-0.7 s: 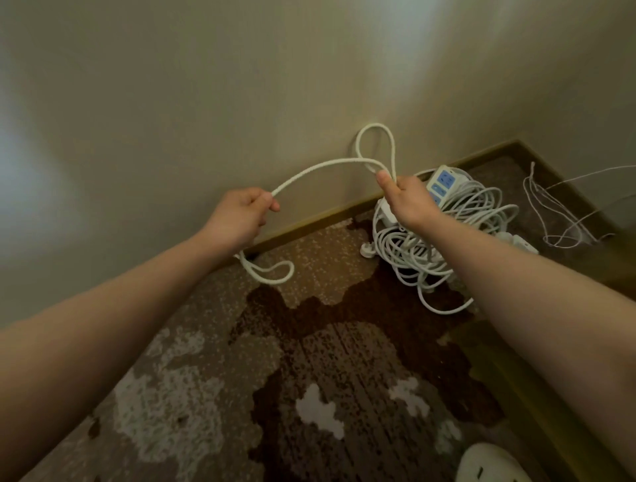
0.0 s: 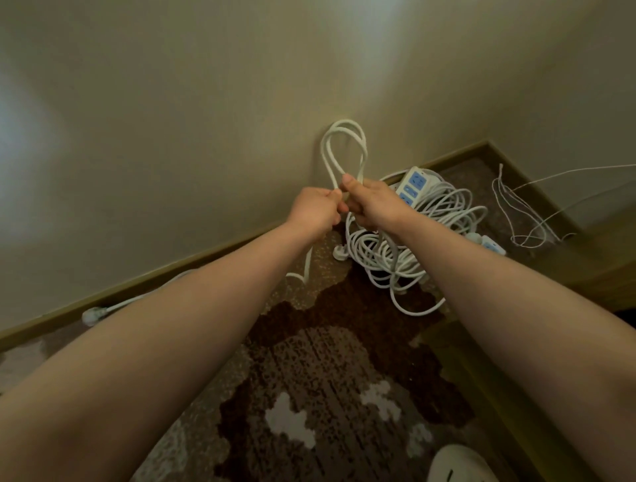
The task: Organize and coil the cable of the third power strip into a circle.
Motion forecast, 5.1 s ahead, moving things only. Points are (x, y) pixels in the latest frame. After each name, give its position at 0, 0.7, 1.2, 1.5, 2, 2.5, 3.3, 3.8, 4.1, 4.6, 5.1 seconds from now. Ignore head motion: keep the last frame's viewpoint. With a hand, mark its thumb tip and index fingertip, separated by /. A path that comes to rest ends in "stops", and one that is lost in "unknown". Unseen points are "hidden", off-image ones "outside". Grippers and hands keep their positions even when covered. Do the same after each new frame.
white power strip with cable: (350, 179) (354, 185) (378, 177) (394, 178) (350, 180) (349, 203) (343, 193) (345, 183) (350, 180) (361, 175) (361, 180)
left hand: (338, 188)/(346, 210) (342, 213)/(348, 229) (330, 239)/(335, 260) (304, 246)/(306, 267) (327, 248)/(312, 264) (349, 203)/(325, 214) (334, 187)/(320, 196) (313, 169)/(299, 183) (312, 169)/(304, 188) (275, 210)/(281, 229) (346, 199)/(348, 218)
right hand: (344, 175)/(339, 202) (339, 178)/(339, 188) (367, 166)/(361, 170) (385, 159)/(380, 166) (334, 172)/(337, 182) (332, 199)/(336, 210) (341, 213)/(335, 210) (331, 189)/(342, 203) (335, 177)/(361, 204) (349, 170)/(362, 201) (342, 178)/(352, 206)

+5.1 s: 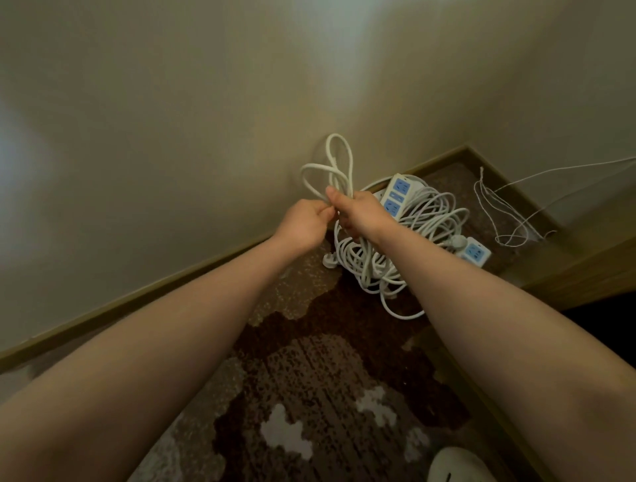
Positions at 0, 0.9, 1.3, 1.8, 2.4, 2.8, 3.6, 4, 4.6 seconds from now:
white power strip with cable: (344, 189) (352, 187) (347, 190) (371, 185) (408, 213) (408, 221) (401, 219) (397, 214) (395, 216)
left hand: (331, 207)/(333, 226) (359, 230)/(357, 220) (354, 226)/(353, 214) (363, 221)/(361, 205) (380, 222)/(390, 205) (378, 230)/(396, 200) (370, 226)/(383, 189) (393, 213)/(380, 196) (376, 231)/(385, 210)
right hand: (326, 188)/(337, 214) (342, 169)/(341, 182) (342, 165)/(337, 175) (361, 180)/(366, 185) (405, 220)/(418, 210) (421, 231)/(455, 234) (408, 235)/(437, 210) (401, 229)/(418, 218) (397, 233)/(417, 226)

